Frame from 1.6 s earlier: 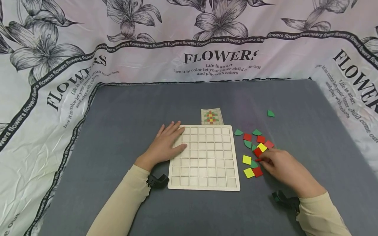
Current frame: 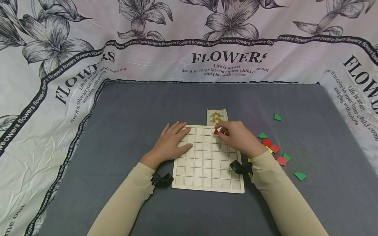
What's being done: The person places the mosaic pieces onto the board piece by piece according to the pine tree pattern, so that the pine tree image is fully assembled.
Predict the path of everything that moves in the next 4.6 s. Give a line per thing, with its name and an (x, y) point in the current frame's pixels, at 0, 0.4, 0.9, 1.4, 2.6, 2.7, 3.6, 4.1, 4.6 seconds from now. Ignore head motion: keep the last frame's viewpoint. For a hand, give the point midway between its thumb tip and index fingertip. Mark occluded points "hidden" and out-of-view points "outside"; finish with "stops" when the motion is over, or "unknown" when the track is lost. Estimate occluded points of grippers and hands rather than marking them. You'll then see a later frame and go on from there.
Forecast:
red triangle mosaic piece: (216, 132) (209, 130) stops
right hand: (219, 131) (211, 131) (210, 130) (210, 133) (236, 134) (240, 133) (261, 152) stops

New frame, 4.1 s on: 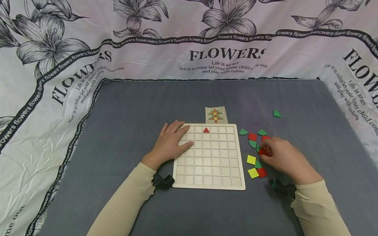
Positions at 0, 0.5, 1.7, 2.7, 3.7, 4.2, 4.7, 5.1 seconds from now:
red square mosaic piece: (263, 151) (259, 150) (217, 136) (206, 137) stops
right hand: (261, 153) (259, 151) (218, 138) (207, 140) (228, 132) (243, 133) stops

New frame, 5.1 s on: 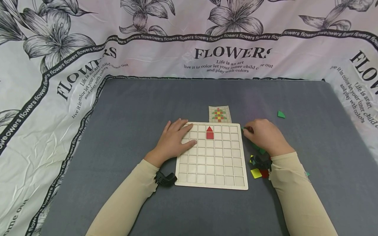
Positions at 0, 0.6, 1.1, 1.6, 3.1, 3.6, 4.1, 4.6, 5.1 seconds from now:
green quarter-circle mosaic piece: (246, 128) (243, 126) (229, 131) (219, 134) stops
right hand: (247, 131) (245, 127) (232, 131) (222, 134) (220, 136) (228, 132) (244, 130) (260, 130) (266, 133)

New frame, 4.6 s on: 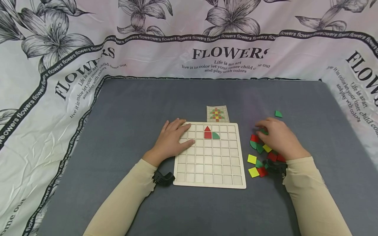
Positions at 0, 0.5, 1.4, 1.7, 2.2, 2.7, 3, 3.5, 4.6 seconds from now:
green quarter-circle mosaic piece: (263, 131) (263, 132) (258, 129) (259, 128) (249, 126) (235, 124) (227, 124) (215, 125) (200, 135)
right hand: (257, 129) (263, 133) (263, 134) (263, 132) (251, 126) (237, 124) (230, 124) (218, 124) (201, 134)

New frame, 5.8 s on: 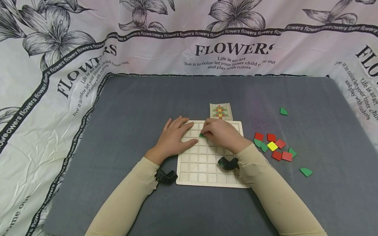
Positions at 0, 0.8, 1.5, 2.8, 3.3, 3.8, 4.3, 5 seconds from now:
yellow square mosaic piece: (256, 157) (256, 157) (256, 157) (254, 156) (253, 151) (242, 145) (227, 142) (211, 142)
right hand: (205, 135) (218, 132) (240, 134) (256, 157) (255, 153) (244, 147) (229, 143) (215, 144)

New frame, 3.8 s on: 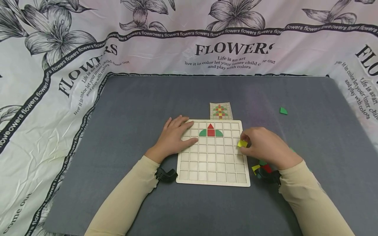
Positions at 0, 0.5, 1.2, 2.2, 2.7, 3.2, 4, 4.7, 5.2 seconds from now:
yellow square mosaic piece: (242, 144) (227, 141) (211, 141) stops
right hand: (244, 146) (229, 142) (215, 143) (214, 142) (213, 142) (213, 142) (223, 138) (244, 135) (254, 132)

